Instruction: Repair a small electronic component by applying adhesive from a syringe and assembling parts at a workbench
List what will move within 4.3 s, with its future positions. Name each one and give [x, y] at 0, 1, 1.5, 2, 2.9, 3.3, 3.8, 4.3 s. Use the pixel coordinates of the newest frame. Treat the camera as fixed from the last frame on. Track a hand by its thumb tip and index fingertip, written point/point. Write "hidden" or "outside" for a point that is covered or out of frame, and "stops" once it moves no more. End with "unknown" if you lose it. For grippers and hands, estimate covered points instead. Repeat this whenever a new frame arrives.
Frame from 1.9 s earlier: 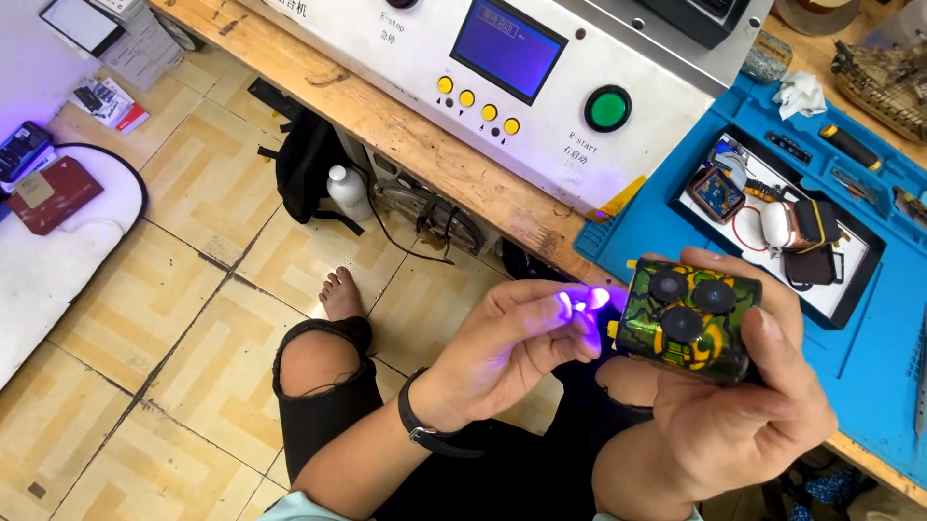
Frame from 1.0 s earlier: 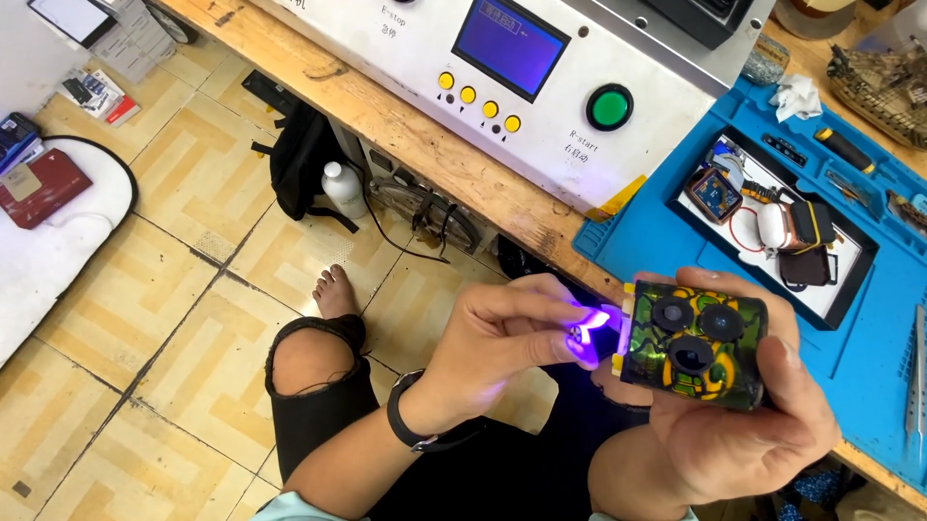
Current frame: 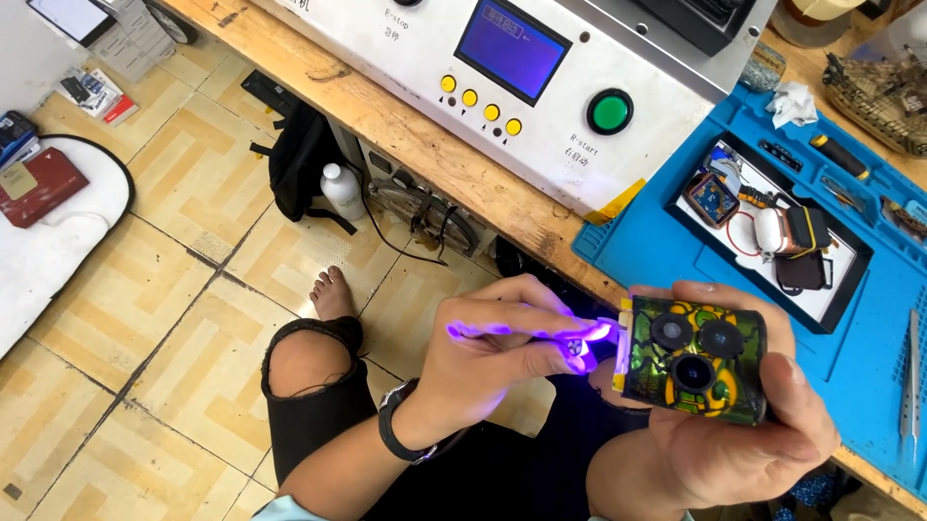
left hand: [576, 359]/[584, 323] [583, 353]/[592, 309] [582, 351]/[601, 283] [579, 353]/[589, 329] [565, 330]/[591, 326] [560, 333]/[584, 315] [576, 356]/[578, 321] [576, 375]/[570, 338]
right hand: [792, 430]/[773, 364] [803, 440]/[780, 367] [800, 430]/[779, 356] [802, 431]/[781, 357] [797, 425]/[779, 354] [777, 414]/[774, 346] [791, 419]/[768, 336] [799, 414]/[774, 357]

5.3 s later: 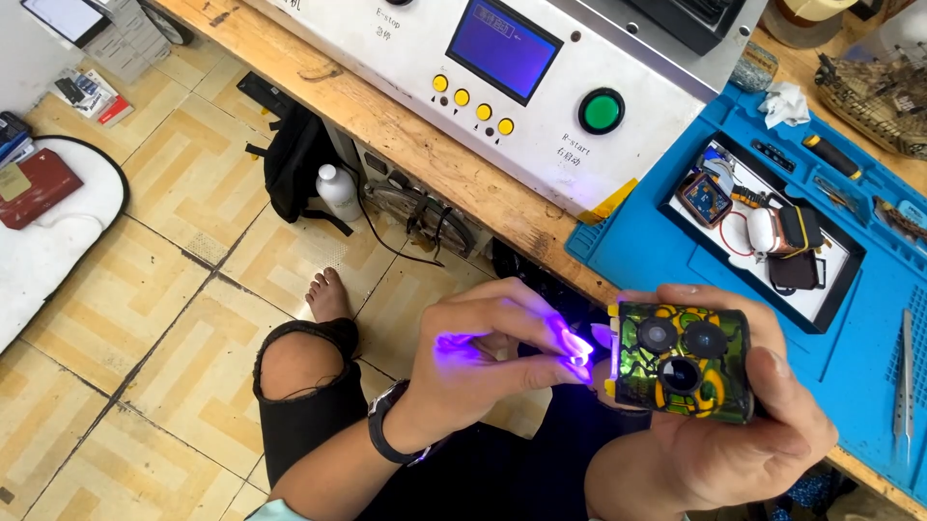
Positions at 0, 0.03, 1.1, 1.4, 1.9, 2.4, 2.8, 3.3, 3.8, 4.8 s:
green and yellow UV lamp: [681, 360] [681, 360] [709, 402] [703, 402] [699, 388] [701, 388] [696, 386] [688, 386] [695, 372] [688, 376]
tiny electronic component: [577, 357] [577, 357] [574, 368] [572, 368] [578, 362] [578, 367] [574, 376] [578, 372] [584, 367] [577, 370]
left hand: [574, 375]/[565, 346] [575, 375]/[566, 346] [575, 388]/[558, 353] [575, 389]/[560, 354] [570, 379]/[568, 346] [583, 380]/[576, 345] [583, 399]/[565, 364] [582, 387]/[571, 360] [583, 384]/[576, 349] [569, 387]/[575, 356]
right hand: [787, 410]/[754, 364] [789, 414]/[754, 363] [797, 414]/[719, 335] [799, 491]/[785, 428] [798, 462]/[785, 401] [817, 476]/[789, 397] [787, 416]/[778, 401] [789, 426]/[771, 397] [774, 412]/[780, 380] [778, 416]/[771, 390]

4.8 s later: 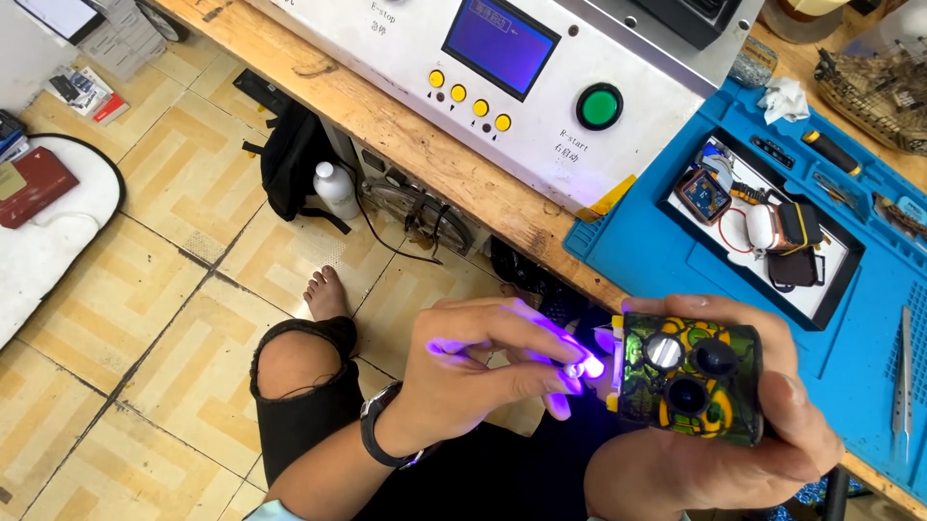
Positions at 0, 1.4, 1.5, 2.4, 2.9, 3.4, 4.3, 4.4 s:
green and yellow UV lamp: [687, 376] [686, 379] [688, 380] [689, 379] [677, 384] [670, 433] outside outside
tiny electronic component: [575, 370] [579, 380] [581, 378] [583, 382] [575, 378] [568, 435] hidden hidden
left hand: [567, 388]/[573, 356] [575, 394]/[569, 368] [578, 394]/[570, 369] [573, 395]/[574, 370] [566, 379]/[572, 367] [572, 447]/[567, 428] outside outside/[396, 519]
right hand: [778, 416]/[771, 390] [780, 429]/[775, 389] [779, 439]/[773, 383] [778, 416]/[771, 391] [770, 418]/[762, 393] [789, 451]/[695, 355] outside outside

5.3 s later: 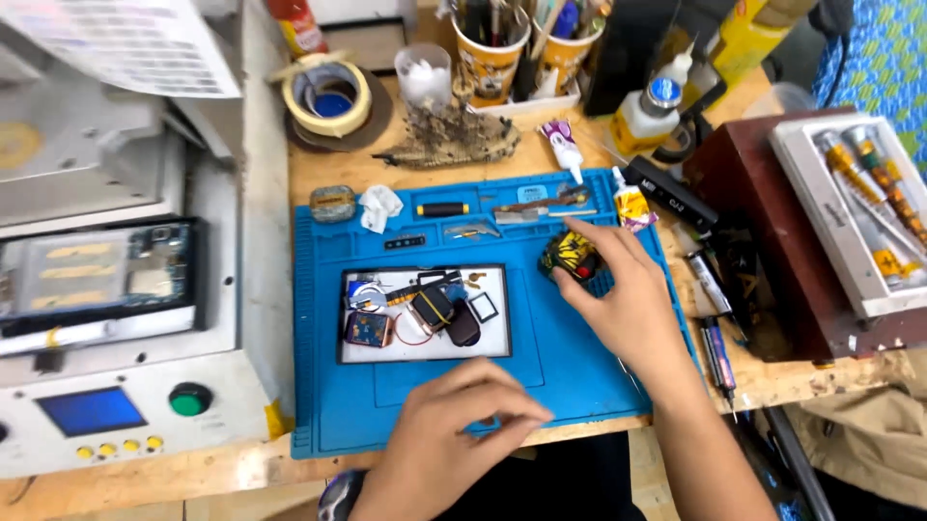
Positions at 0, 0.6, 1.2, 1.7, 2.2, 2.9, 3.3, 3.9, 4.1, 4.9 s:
green and yellow UV lamp: [571, 256] [322, 152] [364, 79] [380, 52] [380, 52] [380, 52] hidden hidden hidden hidden
tiny electronic component: hidden hidden hidden hidden [494, 297] [497, 289] [552, 330] [542, 339] [548, 350] [510, 337]
blue adhesive syringe: [718, 359] [718, 359] [718, 359] [718, 359] [718, 359] [718, 359] [718, 359] [714, 360] [707, 336] [713, 333]
left hand: [537, 418]/[549, 418] [553, 376]/[563, 376] [511, 356]/[524, 352] [497, 327]/[497, 310] [502, 305]/[464, 261] [501, 293]/[485, 296] [526, 324]/[529, 287] [537, 347]/[534, 302] [544, 355]/[533, 304] [506, 353]/[463, 306]
right hand: [557, 272]/[565, 219] [331, 151]/[324, 72] [383, 21]/[359, 2] [396, 116]/[388, 95] [503, 293]/[488, 277] [510, 277]/[504, 259] [578, 324]/[583, 290] [724, 383]/[743, 373] [720, 357]/[736, 348] [537, 333]/[525, 306]

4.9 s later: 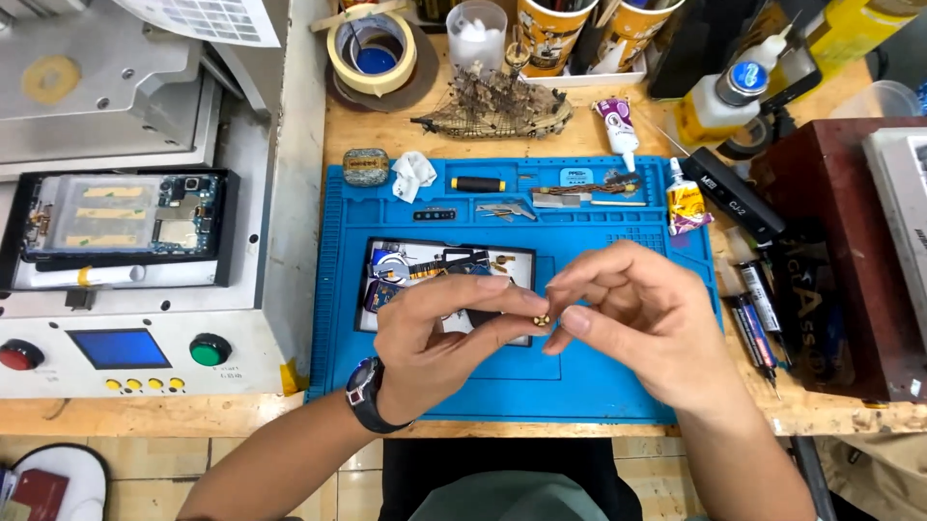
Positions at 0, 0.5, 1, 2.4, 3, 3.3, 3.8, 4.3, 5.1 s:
tiny electronic component: [542, 320] [552, 315] [633, 220] [560, 315] [562, 307] [563, 302] [565, 333] [564, 339] [563, 341]
left hand: [534, 334]/[496, 281] [547, 327]/[513, 278] [475, 233]/[471, 231] [549, 326]/[559, 303] [511, 265]/[512, 239] [548, 315]/[545, 282] [544, 336]/[553, 319] [541, 339]/[551, 330] [544, 342]/[554, 333]
right hand: [570, 318]/[560, 288] [571, 318]/[568, 282] [639, 223]/[646, 193] [566, 317]/[580, 269] [581, 265]/[576, 252] [565, 314]/[581, 309] [572, 358]/[647, 384] [564, 363]/[655, 391] [564, 367]/[641, 387]

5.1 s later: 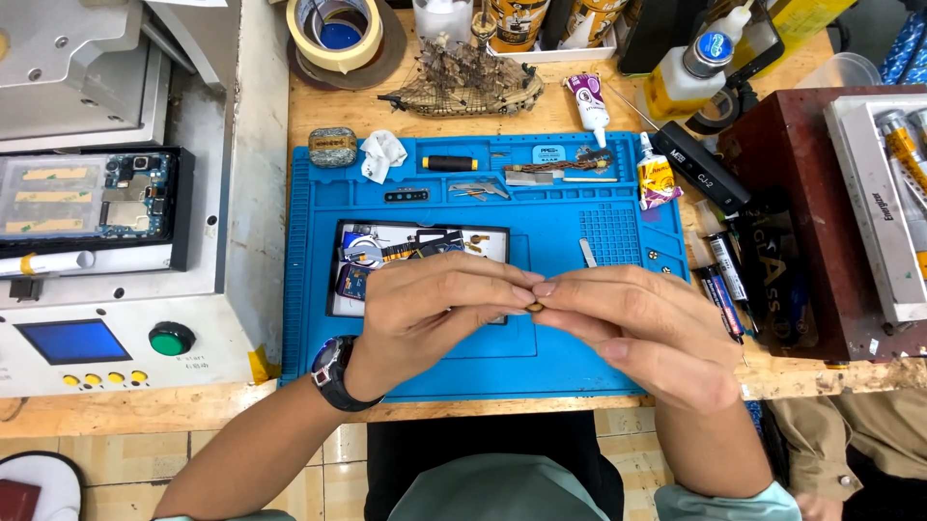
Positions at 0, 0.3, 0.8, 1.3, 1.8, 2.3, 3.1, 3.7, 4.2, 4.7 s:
tiny electronic component: [535, 307] [545, 276] [767, 113] hidden hidden hidden hidden hidden hidden [677, 184]
purple and white glue tube: [588, 103] [588, 103] [588, 103] [588, 103] [619, 139] [679, 208] [633, 240] [730, 214] [640, 240] [509, 273]
small white glue cap: [601, 137] [601, 137] [601, 137] [601, 137] [619, 171] [656, 240] [618, 262] [574, 236] [569, 239] [560, 246]
left hand: [516, 309]/[525, 299] [509, 283]/[519, 277] [451, 234]/[460, 256] [545, 168]/[593, 148] [600, 143]/[614, 137] [663, 248]/[674, 230] [611, 234]/[585, 288] [590, 241]/[565, 237] [640, 299]/[644, 230] [528, 299]/[533, 218]
right hand: [536, 334]/[610, 347] [549, 286]/[571, 269] [762, 119]/[765, 113] [847, 125]/[856, 97] [812, 129]/[808, 109] [787, 136]/[780, 128] [717, 169]/[722, 154] [860, 135]/[862, 124] [712, 161]/[704, 144] [679, 192]/[677, 177]

